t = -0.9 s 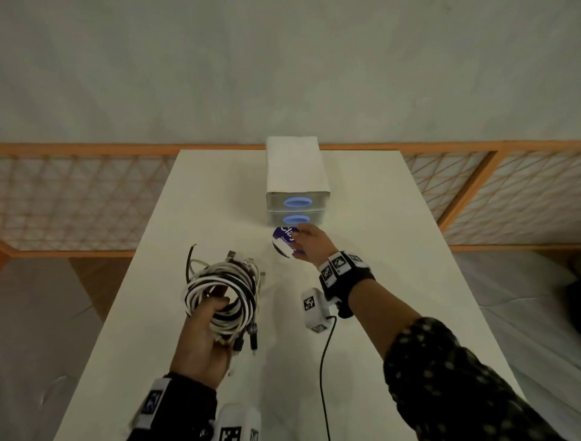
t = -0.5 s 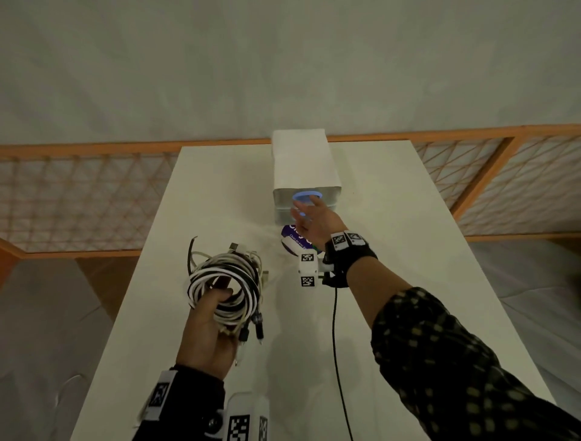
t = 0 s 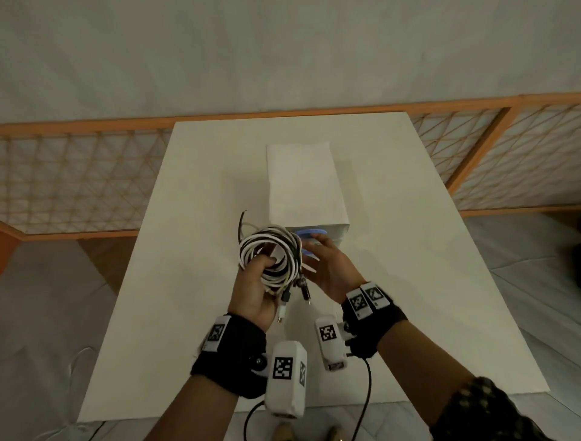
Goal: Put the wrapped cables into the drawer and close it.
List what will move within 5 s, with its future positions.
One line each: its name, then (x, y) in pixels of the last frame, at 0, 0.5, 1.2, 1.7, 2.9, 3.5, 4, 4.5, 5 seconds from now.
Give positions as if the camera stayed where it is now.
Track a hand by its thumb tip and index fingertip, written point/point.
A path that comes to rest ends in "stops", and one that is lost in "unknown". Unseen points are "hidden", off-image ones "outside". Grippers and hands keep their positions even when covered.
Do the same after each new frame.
coiled black and white cables: (271, 257) (280, 271) (292, 246) (294, 252) (315, 286) (323, 311) (321, 294) (323, 292) (323, 305)
clear drawer with blue handle: (313, 246) (321, 270) (334, 272) (332, 310) (316, 303) (322, 327) (317, 311) (319, 311) (318, 324)
small white drawer cabinet: (306, 193) (329, 237) stops
left hand: (277, 260)/(284, 249) (286, 276)/(293, 266) (298, 253)/(321, 251) (298, 259)/(313, 254) (316, 313)/(299, 272) (322, 263)/(325, 230) (316, 259)/(326, 235) (307, 271)/(325, 240) (307, 281)/(330, 254)
right hand: (304, 242)/(304, 233) (311, 284)/(308, 281) (324, 269)/(316, 277) (332, 349)/(323, 365) (315, 326)/(318, 282) (323, 369)/(319, 327) (311, 332)/(305, 290) (328, 335)/(319, 307) (337, 343)/(317, 328)

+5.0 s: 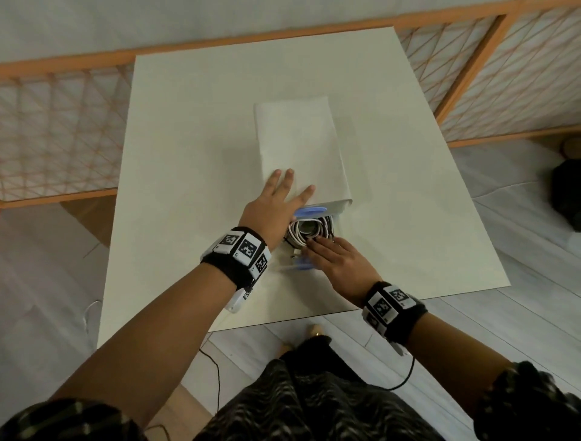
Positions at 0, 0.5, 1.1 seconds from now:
coiled black and white cables: (310, 231) (300, 222) hidden
clear drawer with blue handle: (306, 248) (302, 236) (307, 225)
right hand: (324, 262)/(306, 253) (321, 247)/(308, 235) (330, 275)/(308, 242)

